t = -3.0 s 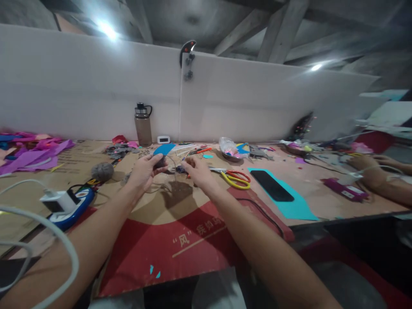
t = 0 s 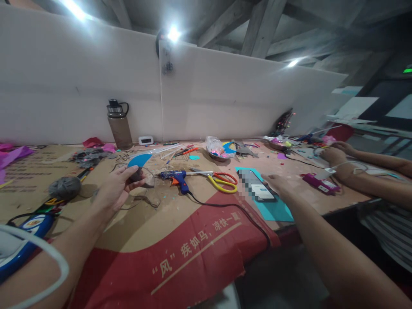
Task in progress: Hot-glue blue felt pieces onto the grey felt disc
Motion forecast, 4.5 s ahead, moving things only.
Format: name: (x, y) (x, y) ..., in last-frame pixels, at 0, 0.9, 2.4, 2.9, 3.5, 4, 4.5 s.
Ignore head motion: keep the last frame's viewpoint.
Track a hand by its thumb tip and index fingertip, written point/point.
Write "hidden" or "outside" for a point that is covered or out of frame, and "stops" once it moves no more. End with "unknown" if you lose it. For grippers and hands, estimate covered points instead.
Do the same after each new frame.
blue felt crescent wrapped in grey yarn: (138, 167) (135, 167) (146, 177) (147, 177) (155, 173) stops
left hand: (138, 168)/(140, 169) (136, 167)/(137, 169) (146, 174)/(149, 172) (146, 176)/(148, 170) (153, 179)/(142, 171) (156, 181)/(154, 174) (153, 180)/(158, 175)

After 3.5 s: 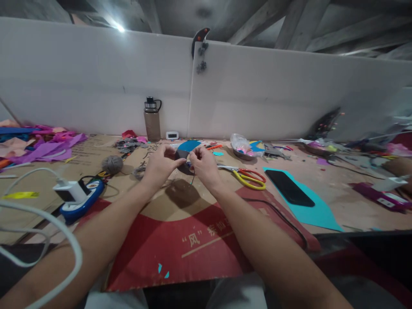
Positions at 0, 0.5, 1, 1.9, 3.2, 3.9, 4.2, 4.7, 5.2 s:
blue felt crescent wrapped in grey yarn: (186, 154) (183, 156) (184, 156) (183, 155) (170, 148) (167, 146) (163, 145) (167, 148) (167, 147)
blue hot glue gun: (201, 165) (201, 165) (201, 165) (201, 165) (201, 165) (199, 167) (204, 150) (203, 142) (195, 148)
left hand: (185, 159)/(175, 152) (187, 161)/(184, 156) (184, 160)/(188, 157) (184, 158)/(184, 159) (170, 147)/(166, 148) (162, 144)/(160, 144) (157, 142)/(158, 141) (168, 147)/(163, 149) (169, 147)/(165, 148)
right hand: (191, 152)/(191, 156) (184, 155)/(183, 158) (185, 155)/(188, 154) (190, 153)/(190, 157) (180, 169)/(179, 175) (199, 174)/(201, 173) (203, 162)/(203, 158) (198, 151)/(196, 148) (189, 159)/(189, 150)

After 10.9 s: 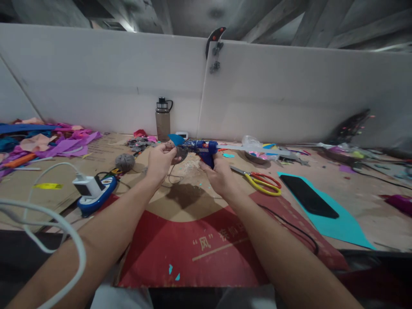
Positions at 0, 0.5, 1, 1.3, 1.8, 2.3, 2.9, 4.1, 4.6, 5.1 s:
blue felt crescent wrapped in grey yarn: (179, 147) (178, 145) (178, 145) (183, 146) (184, 148) (189, 150) (190, 150) (194, 152) (195, 153) (192, 155)
blue hot glue gun: (204, 149) (211, 147) (205, 164) (204, 164) stops
left hand: (179, 147)/(176, 148) (178, 146)/(174, 145) (179, 146)/(174, 146) (182, 149)/(181, 148) (184, 148)/(181, 147) (188, 150)/(185, 150) (189, 151)/(186, 150) (192, 154)/(194, 154) (194, 153)/(193, 152) (190, 150)/(188, 151)
right hand: (201, 161)/(201, 154) (207, 157)/(206, 153) (205, 168)/(211, 169) (190, 158)/(196, 157) (195, 151)/(194, 155) (201, 148)/(201, 151) (200, 148)/(198, 151) (194, 153)/(198, 157) (195, 152)/(197, 155) (197, 152)/(199, 155)

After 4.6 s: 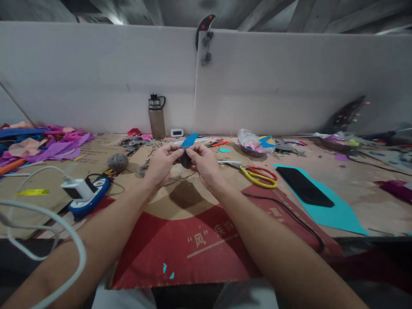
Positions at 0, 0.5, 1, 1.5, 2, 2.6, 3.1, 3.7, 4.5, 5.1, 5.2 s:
blue felt crescent wrapped in grey yarn: (187, 150) (184, 152) (186, 153) (187, 151) (183, 148) (180, 145) (159, 135) (162, 137) (167, 139) stops
blue hot glue gun: (193, 163) (193, 163) (193, 163) (193, 163) (193, 163) (193, 163) (193, 163) (199, 139) (192, 143) stops
left hand: (186, 150)/(185, 149) (182, 147)/(180, 149) (184, 149)/(183, 149) (183, 150)/(181, 150) (179, 145)/(178, 147) (175, 143)/(173, 146) (153, 134)/(153, 136) (156, 137)/(156, 140) (162, 139)/(161, 141) stops
right hand: (187, 149)/(189, 152) (189, 149)/(192, 151) (191, 148)/(193, 151) (192, 148)/(198, 150) (189, 151)/(185, 151) (182, 159)/(176, 151) (197, 153)/(199, 159) (200, 154)/(201, 147) (190, 156)/(189, 152) (188, 156)/(191, 156) (189, 157)/(192, 159)

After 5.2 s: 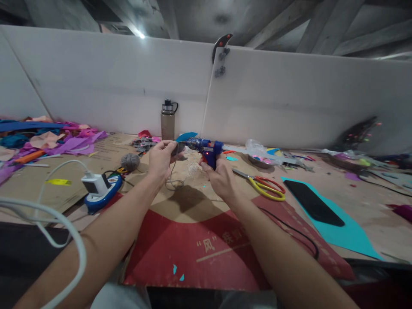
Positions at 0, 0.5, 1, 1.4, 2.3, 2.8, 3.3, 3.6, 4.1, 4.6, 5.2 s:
blue felt crescent wrapped in grey yarn: (182, 142) (180, 142) (179, 141) (187, 142) (191, 147) (194, 147) (194, 149) (193, 149) (193, 160) (198, 156) (196, 154)
blue hot glue gun: (209, 149) (212, 150) (215, 151) (205, 168) (204, 167) (204, 167) (204, 167) (204, 167) (204, 167) hidden hidden
left hand: (177, 142)/(175, 144) (175, 141)/(173, 143) (173, 140)/(172, 142) (182, 143)/(180, 145) (185, 146)/(182, 148) (187, 147)/(189, 145) (189, 146)/(189, 146) (188, 146)/(188, 146) (196, 153)/(196, 154) (203, 159)/(204, 157) (198, 155)/(193, 155)

